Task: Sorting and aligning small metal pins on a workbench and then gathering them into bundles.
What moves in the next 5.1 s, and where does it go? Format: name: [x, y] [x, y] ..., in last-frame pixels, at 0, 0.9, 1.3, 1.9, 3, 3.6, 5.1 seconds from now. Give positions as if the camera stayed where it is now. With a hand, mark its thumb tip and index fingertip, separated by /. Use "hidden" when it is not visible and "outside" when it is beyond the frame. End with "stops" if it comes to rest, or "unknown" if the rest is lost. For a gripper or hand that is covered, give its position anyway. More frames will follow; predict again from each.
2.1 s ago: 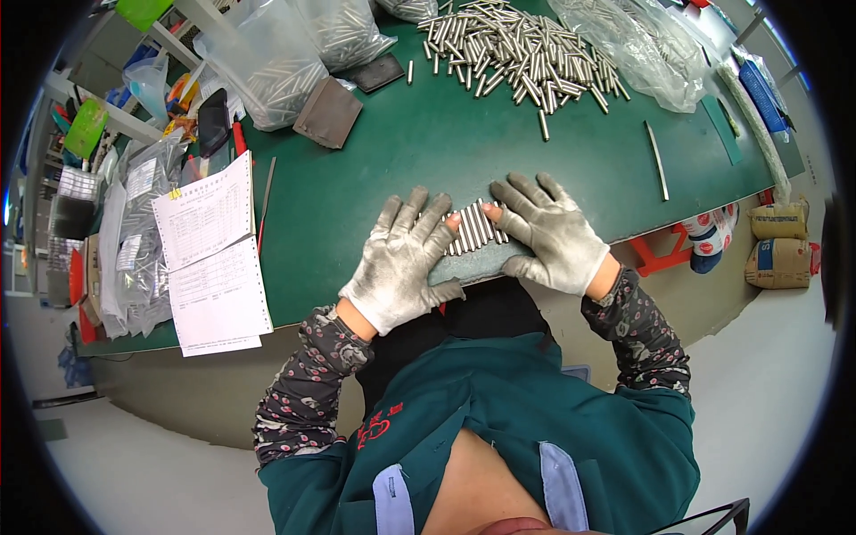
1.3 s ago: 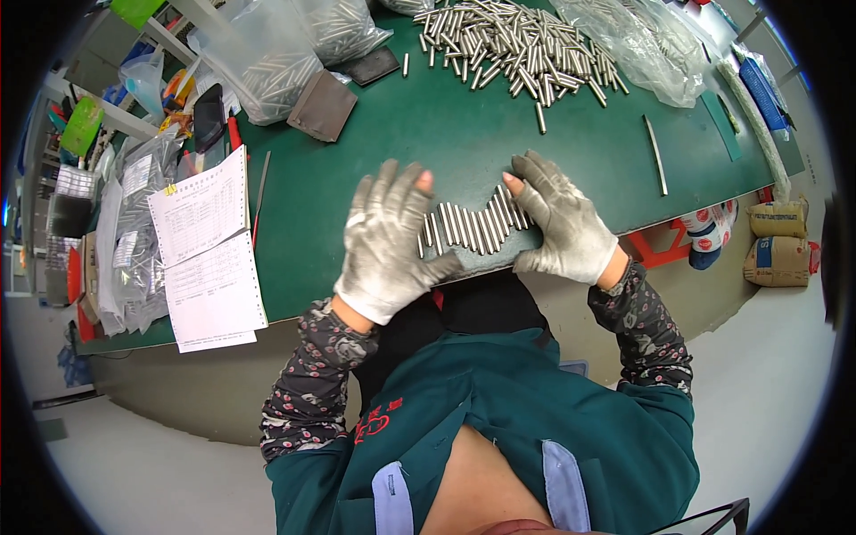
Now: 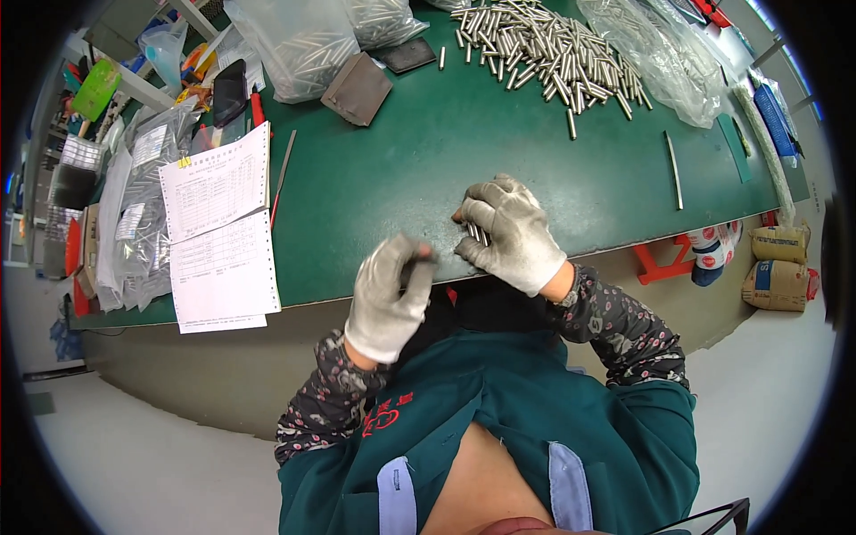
bundle of small metal pins: [477, 233] [477, 286] [448, 267] [441, 238] [492, 181] [482, 183] [446, 200]
left hand: [427, 271]/[429, 258] [500, 291]/[506, 286] [490, 287]/[478, 264] [475, 253]/[471, 232] [441, 207]/[429, 175] [520, 223]/[463, 133] [450, 224]/[455, 186]
right hand: [468, 244]/[466, 219] [501, 247]/[450, 264] [546, 224]/[497, 208] [420, 280]/[429, 198] [472, 150]/[482, 153] [478, 147]/[460, 152] [455, 174]/[454, 165]

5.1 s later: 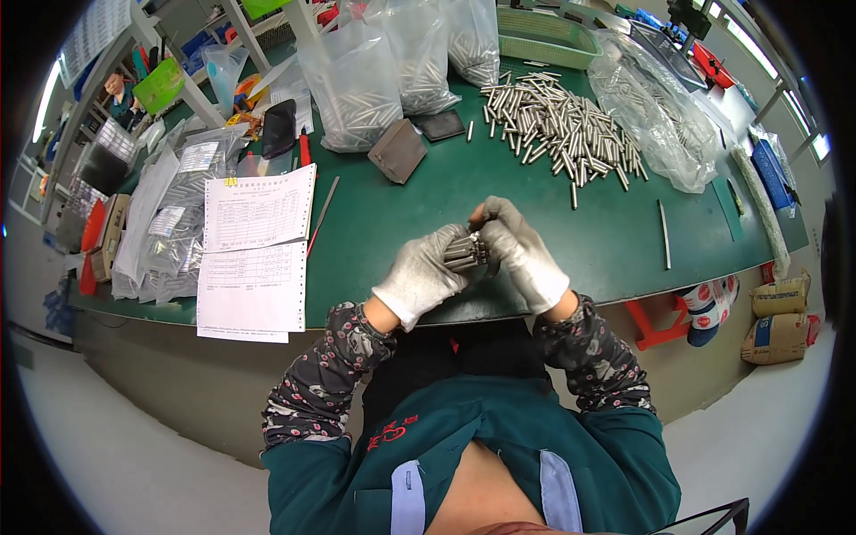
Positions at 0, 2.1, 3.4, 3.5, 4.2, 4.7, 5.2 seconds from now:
bundle of small metal pins: [465, 253] [442, 246] [473, 234] [476, 238] [462, 251] [463, 257] [482, 248]
left hand: [467, 275]/[474, 243] [466, 260]/[456, 223] [445, 283]/[422, 252] [447, 283]/[422, 255] [433, 250]/[434, 233] [443, 225]/[439, 207] [455, 243]/[448, 227]
right hand: [477, 230]/[476, 224] [416, 264]/[438, 225] [454, 221]/[468, 214] [456, 226]/[469, 219] [448, 247]/[454, 243] [450, 242]/[450, 240] [474, 229]/[478, 229]

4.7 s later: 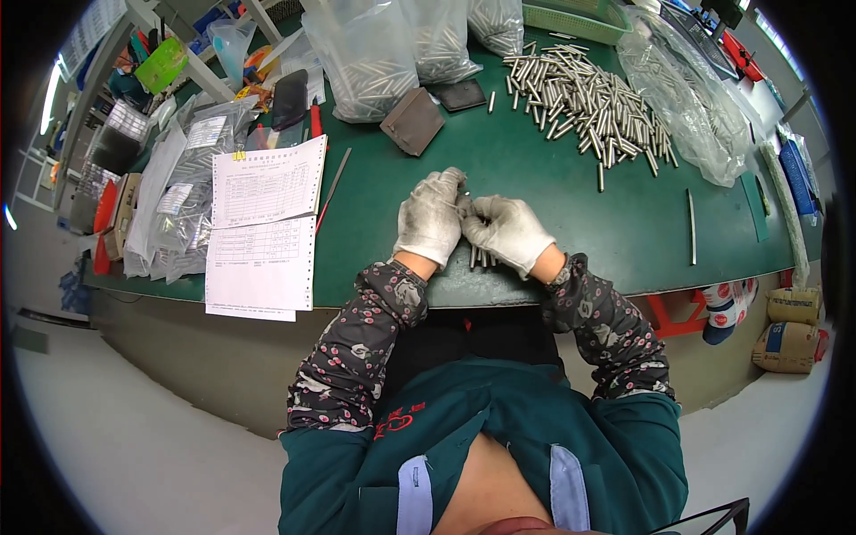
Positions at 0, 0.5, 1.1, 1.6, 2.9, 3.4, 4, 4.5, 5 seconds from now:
bundle of small metal pins: [481, 235] [502, 227] [496, 225] [509, 219] [484, 210] [486, 209] [487, 217] [495, 201] [490, 214]
brown sanding block: [412, 122] [412, 122] [412, 122] [412, 122] [481, 236] [487, 235] [485, 239] [492, 229] [486, 236]
left hand: [461, 200]/[458, 182] [474, 220]/[467, 202] [475, 232]/[467, 175] [470, 242]/[470, 172] [490, 255]/[460, 201] [492, 253]/[463, 201] [493, 255]/[467, 206] [491, 253]/[466, 202] [492, 261]/[468, 207]
right hand: [468, 219]/[468, 217] [494, 207]/[498, 207] [478, 220]/[486, 210] [491, 213]/[498, 207] [463, 197]/[475, 192] [467, 198]/[481, 196] [473, 202]/[483, 205] [476, 193]/[485, 197] [475, 202]/[482, 202]

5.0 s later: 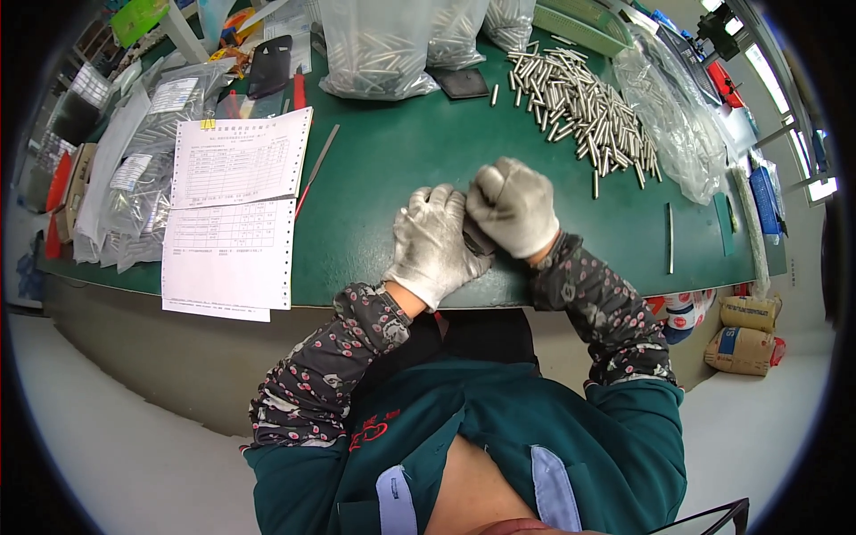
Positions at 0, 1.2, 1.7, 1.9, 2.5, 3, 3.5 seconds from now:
bundle of small metal pins: [491, 211] [569, 196] [565, 194] [563, 192] [572, 193] [501, 196] [533, 132]
brown sanding block: [479, 233] [479, 216] [478, 216] [479, 216] [479, 216] [481, 227] [496, 220]
right hand: [475, 197]/[484, 198] [572, 172]/[568, 180] [569, 171]/[567, 178] [569, 172]/[568, 180] [571, 171]/[573, 182] [486, 179]/[493, 177] [523, 102]/[523, 107]

